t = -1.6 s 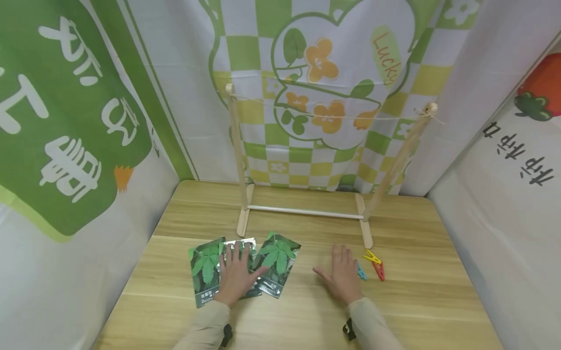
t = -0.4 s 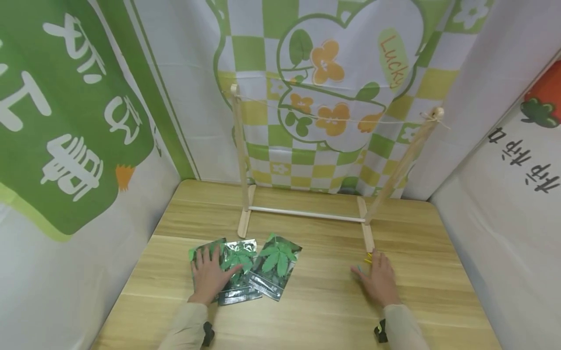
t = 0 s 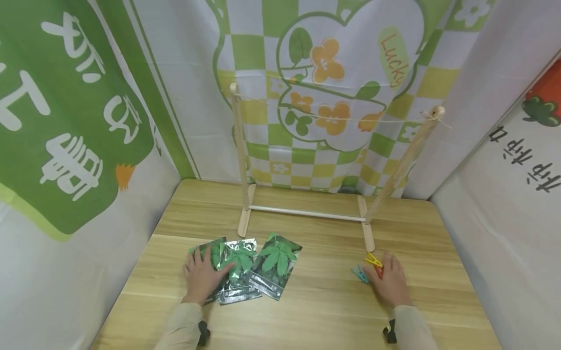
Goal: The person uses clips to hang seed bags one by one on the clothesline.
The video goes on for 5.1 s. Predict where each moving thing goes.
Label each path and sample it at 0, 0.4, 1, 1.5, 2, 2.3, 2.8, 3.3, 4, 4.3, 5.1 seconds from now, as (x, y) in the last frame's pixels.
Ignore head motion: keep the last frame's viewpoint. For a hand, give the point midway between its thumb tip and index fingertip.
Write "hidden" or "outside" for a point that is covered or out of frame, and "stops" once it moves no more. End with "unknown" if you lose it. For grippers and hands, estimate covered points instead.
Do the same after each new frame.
green seed packet: (210, 262) (210, 262) (210, 262) (210, 262) (209, 268) (209, 267) (208, 267) (207, 268) (208, 271) (206, 273) (197, 268)
red clothespin: (380, 272) (380, 272) (380, 272) (380, 272) (380, 272) (380, 272) (382, 274) (383, 275) (384, 272) (385, 271) (389, 265)
left hand: (216, 252) (209, 255) (205, 256) (203, 257) (203, 257) (201, 256) (200, 256) (197, 257) (191, 255) (191, 257) (175, 254)
right hand: (366, 257) (371, 261) (369, 267) (370, 271) (372, 274) (372, 273) (373, 274) (374, 272) (372, 267) (373, 267) (374, 259)

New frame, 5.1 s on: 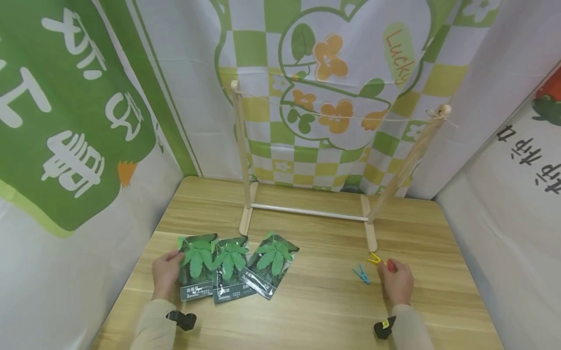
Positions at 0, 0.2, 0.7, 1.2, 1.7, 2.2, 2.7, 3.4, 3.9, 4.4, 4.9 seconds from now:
green seed packet: (197, 266) (191, 266) (185, 260) (182, 250) (193, 238) (197, 225) (205, 208) (221, 183) (232, 169) (246, 159) (258, 154)
red clothespin: (391, 265) (392, 261) (390, 254) (390, 245) (392, 234) (388, 220) (379, 197) (372, 160) (363, 135) (343, 118) (312, 102)
left hand: (176, 251) (167, 250) (158, 246) (153, 239) (162, 226) (169, 214) (177, 196) (193, 169) (204, 155) (217, 145) (230, 139)
right hand: (376, 259) (375, 255) (375, 247) (378, 238) (378, 230) (374, 217) (368, 195) (362, 159) (354, 132) (333, 117) (303, 103)

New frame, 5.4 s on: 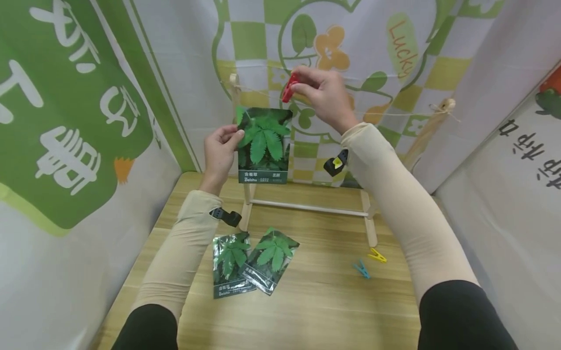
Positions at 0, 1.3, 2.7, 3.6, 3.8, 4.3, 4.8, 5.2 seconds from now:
red clothespin: (290, 88) (275, 103) (277, 107) stops
left hand: (236, 131) (243, 130) (237, 132) (233, 151) (231, 156) (228, 166) (226, 174) (224, 184)
right hand: (281, 85) (267, 95) (284, 111) (310, 142) (317, 148) (328, 162) (338, 174) (344, 187)

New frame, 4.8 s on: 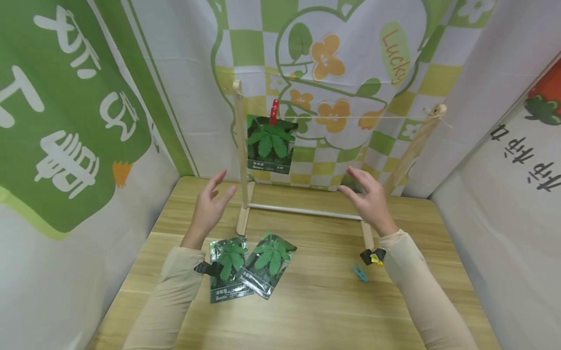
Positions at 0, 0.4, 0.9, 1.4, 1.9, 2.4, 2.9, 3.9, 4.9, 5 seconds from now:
left hand: (225, 178) (222, 187) (220, 195) (219, 206) (219, 212) unknown
right hand: (335, 178) (341, 191) (346, 201) (348, 207) (351, 215) (356, 225) (359, 233) (360, 244) (361, 251) (360, 253)

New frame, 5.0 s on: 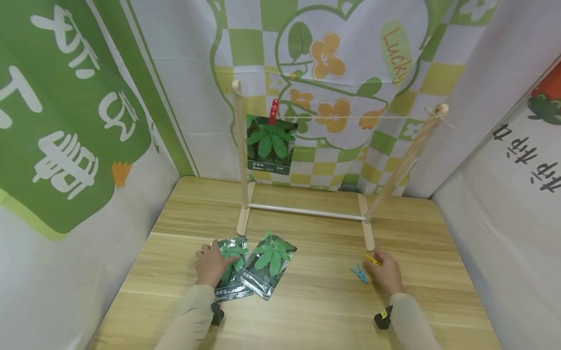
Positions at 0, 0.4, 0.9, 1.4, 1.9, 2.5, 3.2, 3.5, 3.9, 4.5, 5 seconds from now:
green seed packet: (231, 269) (231, 268) (230, 268) (228, 271) (228, 269) (220, 265) (210, 255) (212, 251) (217, 244) (221, 234) (227, 223)
yellow clothespin: (373, 259) (370, 259) (369, 262) (368, 262) (367, 260) (368, 255) (369, 243) (369, 238) (371, 232) (373, 223) (376, 211)
left hand: (220, 247) (218, 247) (214, 243) (208, 248) (208, 245) (198, 242) (189, 233) (189, 227) (193, 221) (196, 211) (203, 201)
right hand: (360, 253) (360, 256) (356, 260) (354, 259) (352, 258) (354, 251) (355, 240) (355, 235) (357, 230) (361, 219) (364, 211)

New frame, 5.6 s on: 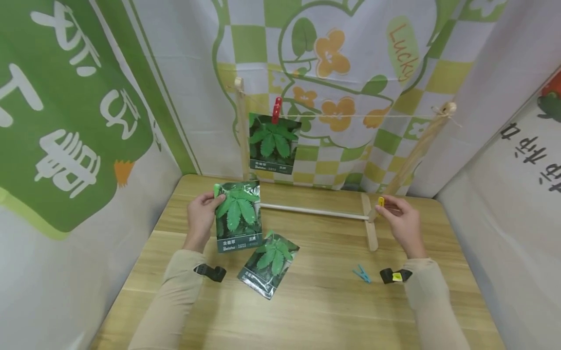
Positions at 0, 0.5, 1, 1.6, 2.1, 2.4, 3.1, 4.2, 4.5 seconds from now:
green seed packet: (238, 216) (251, 207) (255, 198) (261, 186) (267, 178) (273, 173) (287, 168) (313, 165) (322, 161)
yellow clothespin: (381, 202) (383, 192) (387, 181) (388, 169) (386, 153) (384, 144) (376, 121) (346, 108) (341, 115)
left hand: (217, 193) (228, 183) (232, 175) (237, 165) (241, 156) (249, 152) (265, 148) (290, 144) (296, 140)
right hand: (369, 201) (370, 192) (376, 181) (377, 168) (376, 153) (375, 143) (370, 121) (340, 101) (335, 107)

